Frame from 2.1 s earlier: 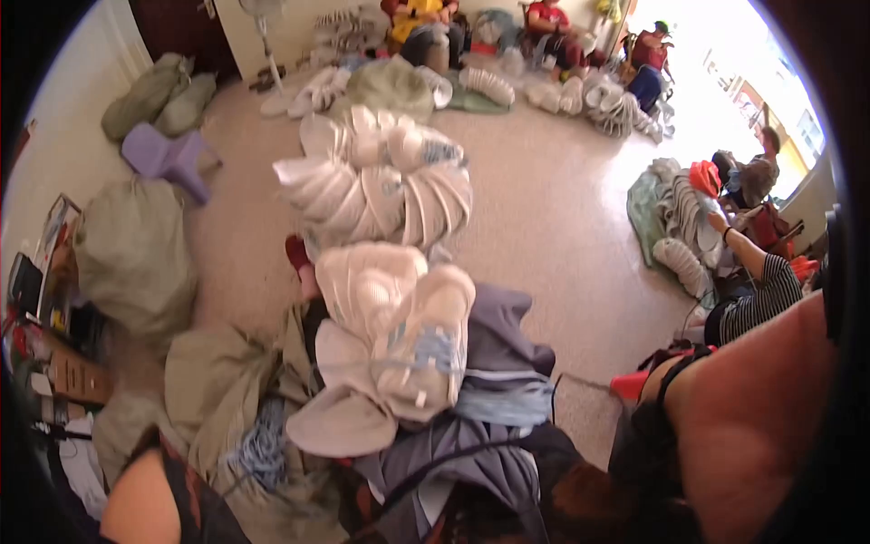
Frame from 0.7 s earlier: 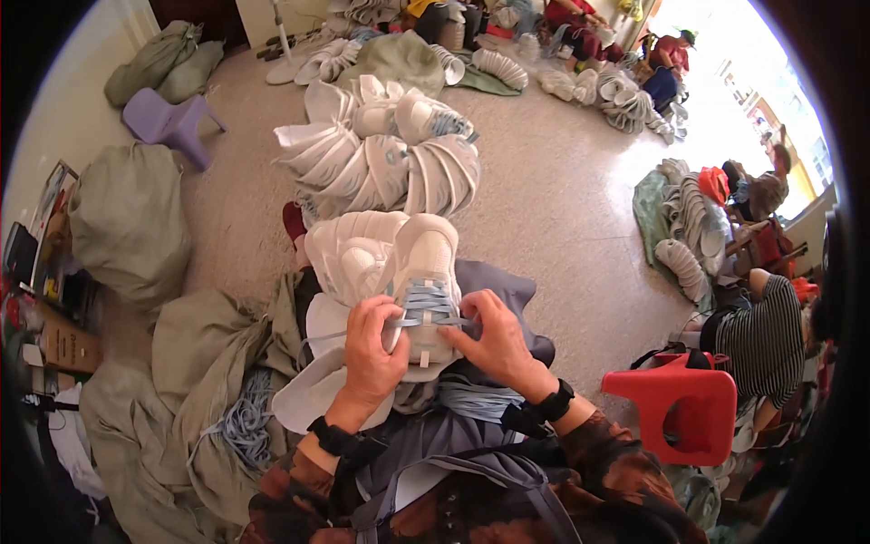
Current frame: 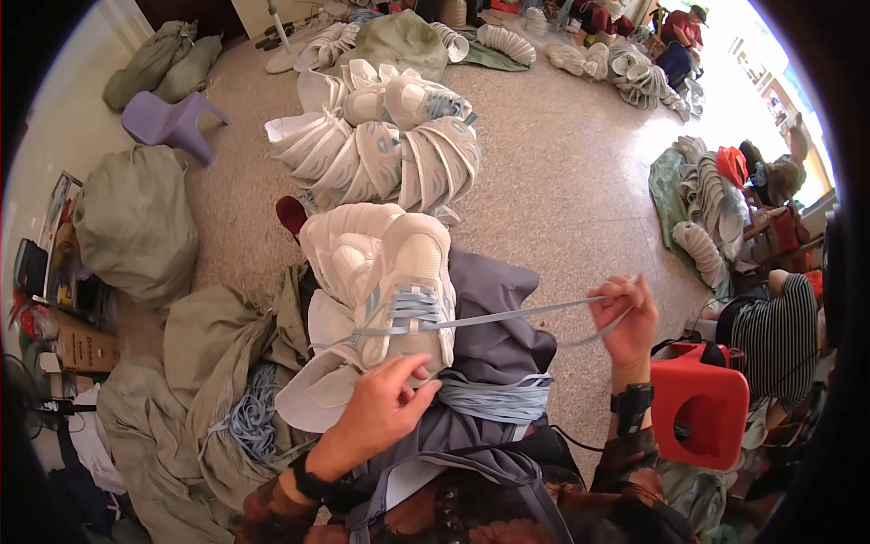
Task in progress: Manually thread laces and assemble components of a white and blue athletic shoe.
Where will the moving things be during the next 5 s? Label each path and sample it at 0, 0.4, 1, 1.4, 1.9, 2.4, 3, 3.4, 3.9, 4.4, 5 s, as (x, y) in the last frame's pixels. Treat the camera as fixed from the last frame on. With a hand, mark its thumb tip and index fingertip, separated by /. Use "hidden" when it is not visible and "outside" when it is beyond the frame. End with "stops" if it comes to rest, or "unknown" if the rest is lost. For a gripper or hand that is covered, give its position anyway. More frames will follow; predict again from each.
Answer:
left hand: (422, 381)/(418, 355) (451, 366)/(433, 343) (436, 358)/(424, 333) (442, 358)/(428, 330) (445, 358)/(430, 329) (425, 350)/(433, 338) (422, 355)/(425, 352) (323, 378)/(320, 372) (416, 363)/(412, 348) (343, 409)/(336, 405) (403, 372)/(401, 351)
right hand: (639, 274)/(634, 293) (720, 264)/(710, 255) (455, 349)/(447, 346) (460, 333)/(459, 329) (454, 339)/(456, 335) (448, 337)/(453, 333) (442, 357)/(449, 342) (454, 335)/(464, 315) (450, 355)/(457, 346) (455, 358)/(465, 346) (448, 354)/(453, 325)

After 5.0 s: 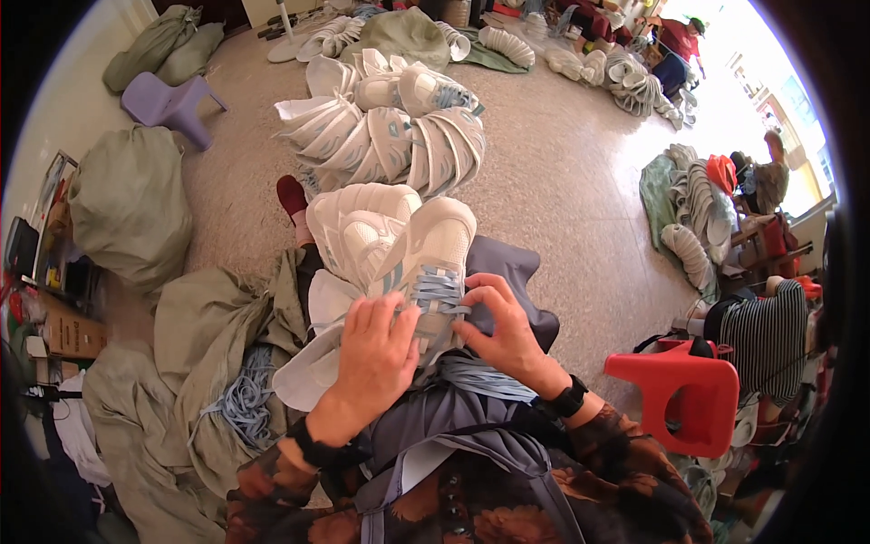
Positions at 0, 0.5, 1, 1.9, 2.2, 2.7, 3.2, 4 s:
light blue shoelace: (439, 291) (423, 289) (441, 290) (444, 289) (431, 295) (424, 269) (452, 285) (432, 286)
left hand: (417, 344)/(417, 321) (413, 336)/(429, 309) (389, 318)/(396, 304) (410, 316)/(409, 298) (387, 323)/(391, 294) (384, 294)/(389, 287) (398, 301)/(396, 282) (400, 307)/(400, 286)
right hand: (460, 328)/(466, 298) (433, 323)/(425, 295) (568, 243)/(550, 245) (539, 279)/(535, 268) (438, 347)/(429, 329) (406, 304)/(409, 297) (570, 326)/(573, 331) (458, 325)/(470, 324)

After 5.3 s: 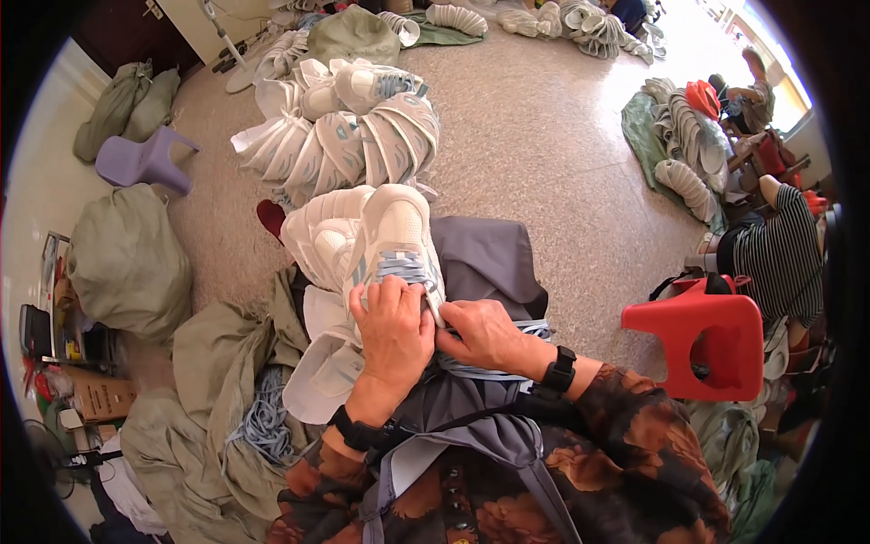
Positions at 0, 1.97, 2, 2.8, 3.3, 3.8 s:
light blue shoelace: (404, 269) (399, 284) (398, 284) (398, 285) (408, 280) (411, 288)
left hand: (425, 312)/(421, 295) (263, 350)/(263, 347) (255, 350)/(254, 347) (266, 323)/(263, 327) (367, 305)/(364, 301) (376, 314)/(373, 311)
right hand: (440, 334)/(455, 326) (439, 315)/(443, 290) (439, 315)/(443, 289) (574, 268)/(581, 304) (672, 212)/(665, 217) (517, 282)/(506, 274)

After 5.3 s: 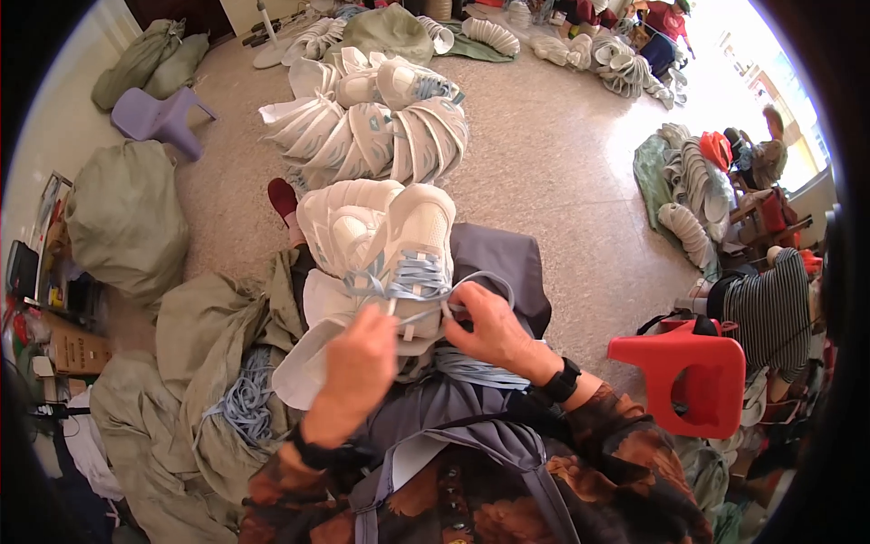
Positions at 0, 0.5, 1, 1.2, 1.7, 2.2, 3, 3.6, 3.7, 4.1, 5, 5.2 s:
white and blue shoe upper: (416, 267) (416, 270) (414, 267) (415, 269) (415, 265) (421, 274) (414, 241) (411, 239) (411, 240) (413, 233) (414, 250) (412, 251)
light blue shoelace: (417, 279) (417, 283) (417, 282) (418, 284) (418, 279) (421, 292) (412, 252) (405, 251) (404, 251) (394, 253) (418, 265) (417, 267)
left hand: (385, 329)/(385, 324) (373, 333)/(369, 322) (396, 316)/(397, 293) (396, 324)/(395, 304) (405, 328)/(403, 314) (381, 353)/(375, 350) (380, 286)/(374, 268) (383, 282)/(374, 265) (383, 284)/(373, 266) (387, 280)/(382, 275) (391, 285)/(395, 279) (388, 291)/(388, 299)
right hand: (444, 322)/(455, 304) (463, 315)/(464, 306) (441, 336)/(429, 354) (436, 340)/(428, 352) (456, 327)/(462, 317) (449, 333)/(458, 323) (448, 280)/(456, 272) (436, 294)/(432, 269) (424, 298)/(415, 277) (403, 284)/(401, 273) (443, 313)/(452, 267) (443, 307)/(450, 265)

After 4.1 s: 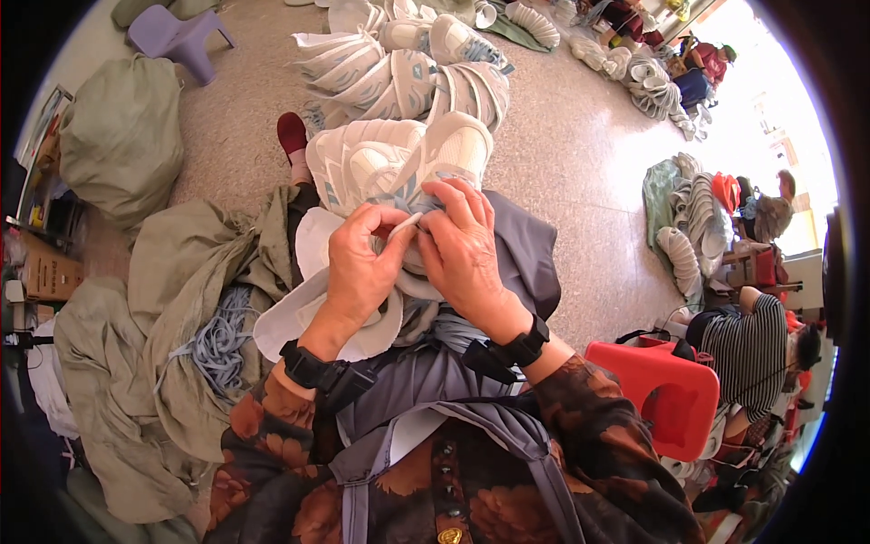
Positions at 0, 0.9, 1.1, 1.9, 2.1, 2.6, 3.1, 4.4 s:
white and blue shoe upper: (442, 188) (445, 204) (440, 205) (441, 204) (439, 203) (443, 205) (453, 207) (445, 207)
light blue shoelace: (424, 201) (446, 220) (445, 222) (443, 223) (441, 222) (445, 224) (451, 228) (444, 223)
left hand: (410, 229)/(405, 222) (417, 234)/(422, 229) (414, 240)/(411, 249) (429, 284)/(430, 273) (423, 275)/(425, 261) (418, 239)/(431, 219) (416, 230)/(424, 223) (399, 251)/(399, 230)
right hand: (426, 237)/(428, 225) (460, 277)/(478, 231) (461, 270)/(476, 228) (462, 277)/(481, 274) (461, 276)/(478, 275) (464, 280)/(477, 277) (487, 285)/(499, 289) (457, 280)/(460, 273)

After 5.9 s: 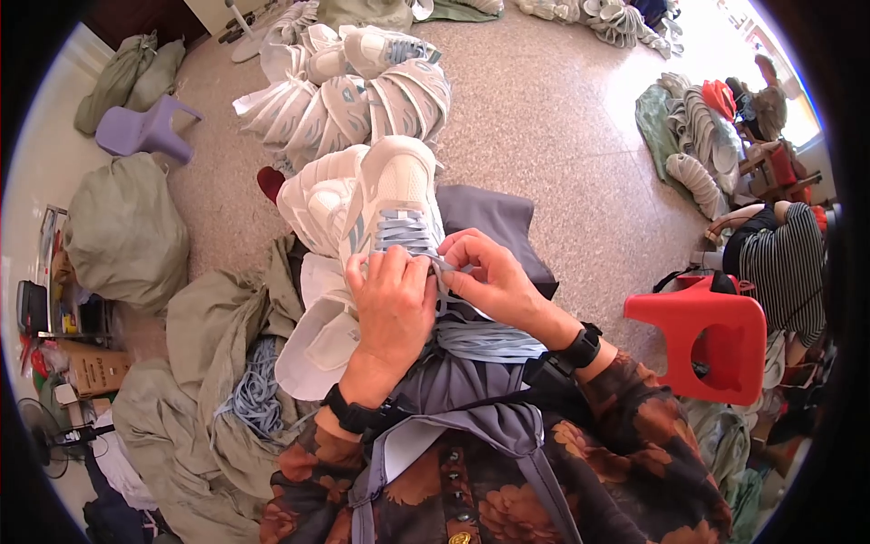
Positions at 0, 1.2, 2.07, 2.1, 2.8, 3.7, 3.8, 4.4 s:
left hand: (429, 279)/(428, 261) (306, 314)/(318, 299) (311, 295)/(311, 294) (336, 297)/(336, 295) (366, 282)/(358, 280) (444, 312)/(427, 269) (441, 309)/(426, 269) (434, 303)/(426, 269)
right hand: (446, 278)/(450, 267) (445, 291)/(451, 260) (547, 235)/(533, 262) (561, 221)/(548, 252) (564, 211)/(550, 195) (466, 273)/(464, 266) (466, 272)/(465, 266) (448, 281)/(449, 273)

